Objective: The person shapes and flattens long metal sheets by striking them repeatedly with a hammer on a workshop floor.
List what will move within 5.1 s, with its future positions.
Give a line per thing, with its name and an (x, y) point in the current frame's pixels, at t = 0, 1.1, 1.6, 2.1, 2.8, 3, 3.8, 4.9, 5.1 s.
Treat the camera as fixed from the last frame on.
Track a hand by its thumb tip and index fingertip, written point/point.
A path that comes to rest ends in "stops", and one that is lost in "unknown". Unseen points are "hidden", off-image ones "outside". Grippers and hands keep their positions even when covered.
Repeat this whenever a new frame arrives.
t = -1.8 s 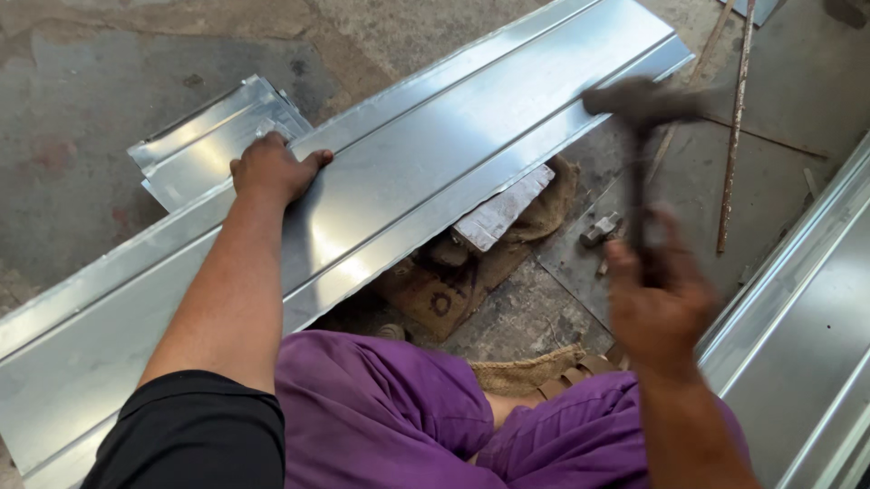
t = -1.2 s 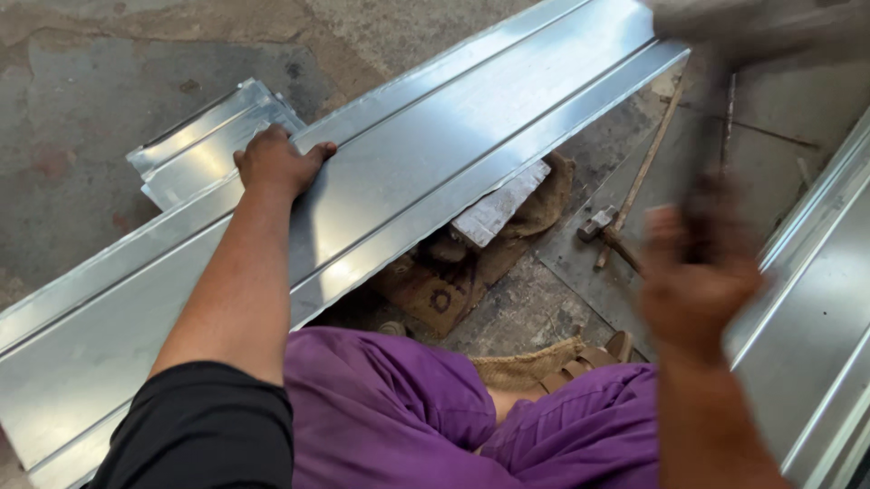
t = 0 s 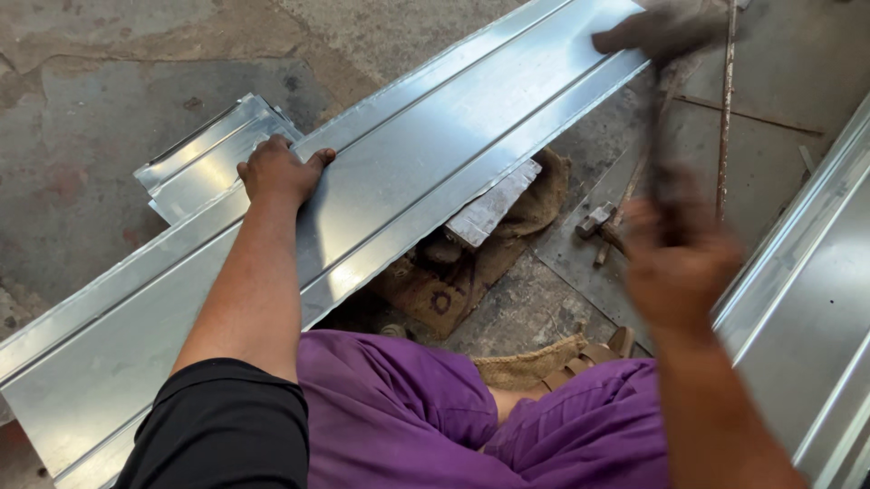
long ribbed metal sheet: (356, 187) (359, 185) (363, 186) (372, 184) (381, 181) (378, 179) (377, 179) (381, 178) (386, 171)
ball-peen hammer with dark metal handle: (658, 115) (533, 196) (558, 187) (819, 223) (798, 230) (532, 199) (677, 107) (515, 209) (702, 82)
left hand: (335, 152)/(287, 146) (334, 155)/(284, 149) (332, 156)/(283, 151) (332, 184)/(281, 147) (331, 183)/(281, 145) (331, 179)/(274, 155) (338, 165)/(283, 151) (343, 158)/(288, 149) (344, 154)/(292, 146)
right hand: (645, 207)/(670, 176) (549, 244)/(565, 206) (575, 217)/(585, 199) (840, 219)/(833, 206) (692, 212)/(687, 192) (544, 234)/(555, 211) (661, 200)/(682, 168) (527, 253)/(539, 229) (663, 211)/(694, 169)

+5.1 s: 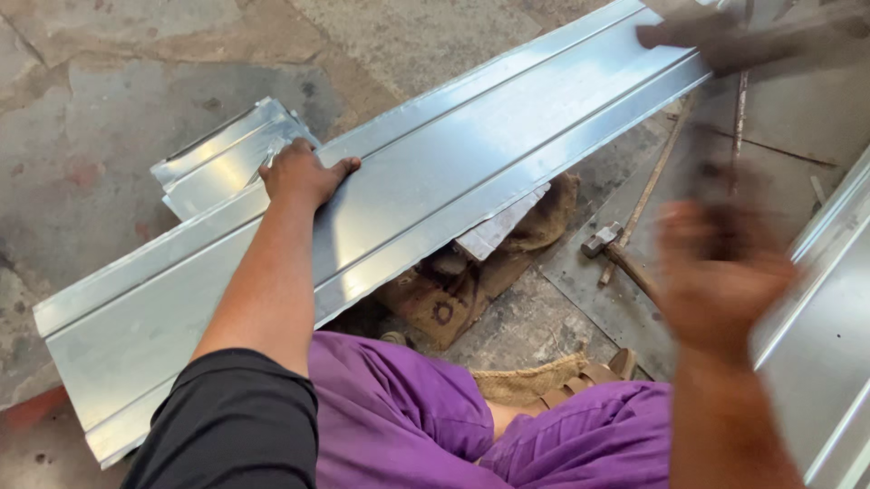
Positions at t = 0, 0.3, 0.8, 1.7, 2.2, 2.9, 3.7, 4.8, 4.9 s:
long ribbed metal sheet: (400, 182) (395, 190) (394, 195) (390, 200) (400, 194) (399, 193) (406, 187) stops
ball-peen hammer with dark metal handle: (718, 115) (765, 270) (809, 286) (517, 246) (755, 284) (542, 238) (557, 202) (599, 247) (523, 244)
left hand: (360, 164)/(309, 153) (362, 164)/(311, 156) (365, 165)/(309, 155) (370, 161)/(315, 151) (379, 157)/(325, 153) (382, 153)/(328, 147) (391, 146)/(337, 137) (397, 144)/(343, 138) (398, 142)/(344, 134)
right hand: (676, 236)/(706, 197) (613, 260)/(633, 233) (746, 257)/(792, 215) (536, 284)/(544, 263) (595, 270)/(608, 241) (553, 273)/(569, 247) (570, 272)/(596, 229) (561, 288)/(574, 256) (543, 292)/(557, 261)

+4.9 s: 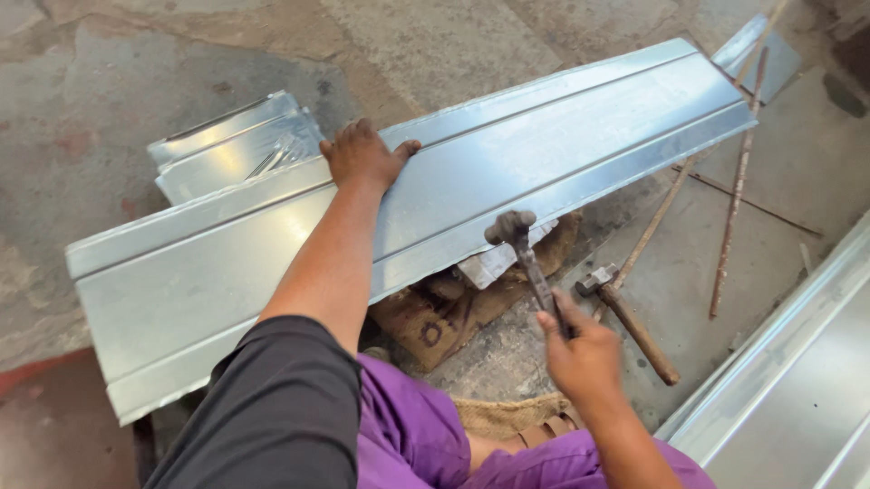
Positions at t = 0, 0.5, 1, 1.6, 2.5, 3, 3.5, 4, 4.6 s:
long ribbed metal sheet: (424, 189) (432, 186) (433, 185) (443, 182) (448, 179) (452, 179) (461, 184) (488, 181) (452, 175)
ball-peen hammer with dark metal handle: (530, 265) (745, 336) (776, 369) (793, 377) (527, 266) (660, 298) (524, 277) (530, 277) (677, 265)
left hand: (419, 147)/(364, 131) (426, 145)/(373, 131) (427, 142)/(374, 130) (438, 140)/(386, 128) (445, 137)/(393, 124) (453, 134)/(400, 123) (432, 179)/(394, 136) (197, 259)/(101, 288) (167, 239)/(152, 278)
right hand: (546, 314)/(561, 286) (615, 326)/(625, 308) (745, 333)/(791, 303) (773, 344)/(806, 310) (550, 329)/(562, 300) (602, 340)/(609, 320) (536, 329)/(544, 303) (535, 329)/(548, 304) (657, 335)/(669, 322)

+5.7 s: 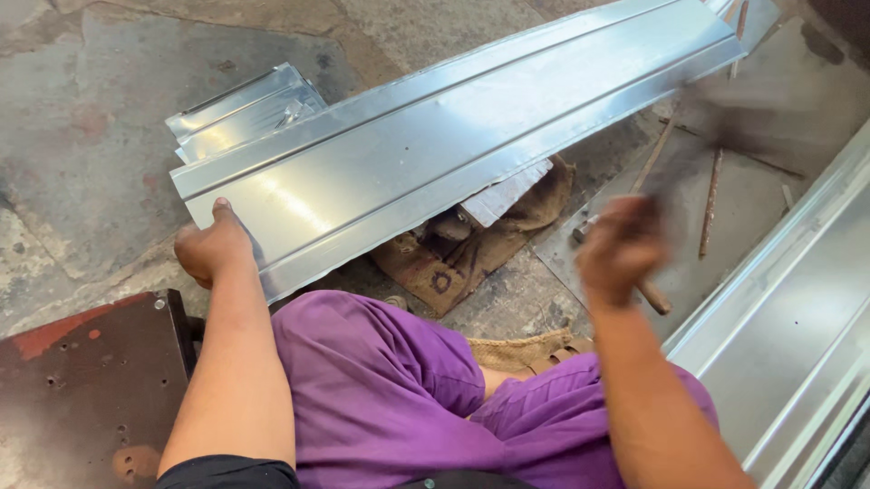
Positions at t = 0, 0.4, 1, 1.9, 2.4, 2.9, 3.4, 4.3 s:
ball-peen hammer with dark metal handle: (687, 160) (827, 93) (764, 83) (807, 209) (774, 193) (602, 132) (517, 199) (729, 73)
left hand: (222, 204)/(218, 223) (228, 203)/(226, 220) (232, 200)/(226, 217) (235, 200)/(226, 219) (242, 200)/(229, 217) (251, 202)/(233, 216) (253, 200)/(231, 218) (265, 196)/(243, 217)
right hand: (614, 197)/(614, 193) (785, 126)/(739, 162) (737, 127)/(715, 160) (700, 192)/(690, 191) (842, 140)/(790, 173) (590, 194)/(610, 173) (531, 232)/(542, 227) (678, 163)/(682, 169)

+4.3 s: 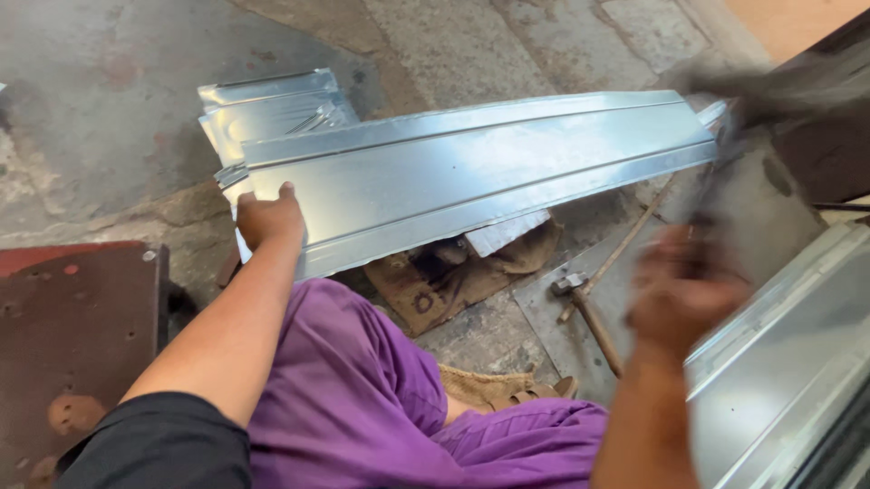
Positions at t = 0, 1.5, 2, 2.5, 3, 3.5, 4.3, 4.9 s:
long ribbed metal sheet: (473, 167) (479, 170) (477, 165) (487, 163) (486, 165) (490, 168) (496, 166) (496, 162)
ball-peen hammer with dark metal handle: (718, 177) (800, 263) (554, 205) (516, 234) (765, 266) (751, 246) (748, 270) (769, 269)
left hand: (287, 186)/(257, 201) (299, 190)/(263, 202) (296, 190)/(265, 205) (316, 188)/(283, 207) (312, 190)/(287, 209) (323, 194)/(294, 214) (334, 187)/(306, 208) (345, 188)/(327, 210)
right hand: (669, 236)/(670, 243) (850, 259)/(830, 247) (560, 230)/(560, 236) (514, 241)/(528, 253) (720, 277)/(699, 238) (815, 246)/(765, 221) (723, 285)/(693, 265) (766, 285)/(740, 263)

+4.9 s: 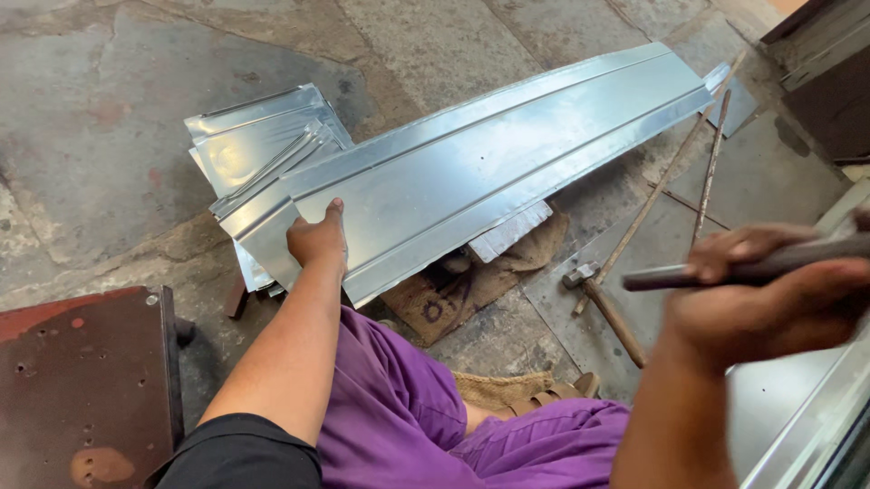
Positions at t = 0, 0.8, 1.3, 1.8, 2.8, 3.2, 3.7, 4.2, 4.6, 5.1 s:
long ribbed metal sheet: (492, 156) (500, 155) (502, 156) (502, 158) (505, 158) (510, 156) (514, 156) (515, 150) stops
ball-peen hammer with dark metal handle: (788, 264) (581, 225) (802, 275) (788, 215) (521, 249) (803, 285) (787, 204) (583, 217) (692, 285) (818, 305)
left hand: (340, 200)/(324, 222) (350, 201)/(333, 230) (350, 201)/(335, 233) (353, 204)/(336, 229) (363, 201)/(348, 228) (366, 200)/(350, 228) (371, 201)/(357, 222) (374, 200)/(359, 217) (379, 200)/(362, 219) (384, 197)/(369, 213)
right hand: (785, 282)/(756, 258) (562, 244)/(563, 244) (784, 299)/(764, 261) (765, 243)/(739, 243) (528, 269)/(528, 268) (811, 310)/(789, 263) (756, 246)/(727, 267) (573, 260)/(566, 269) (615, 284)/(616, 267) (847, 335)/(757, 310)

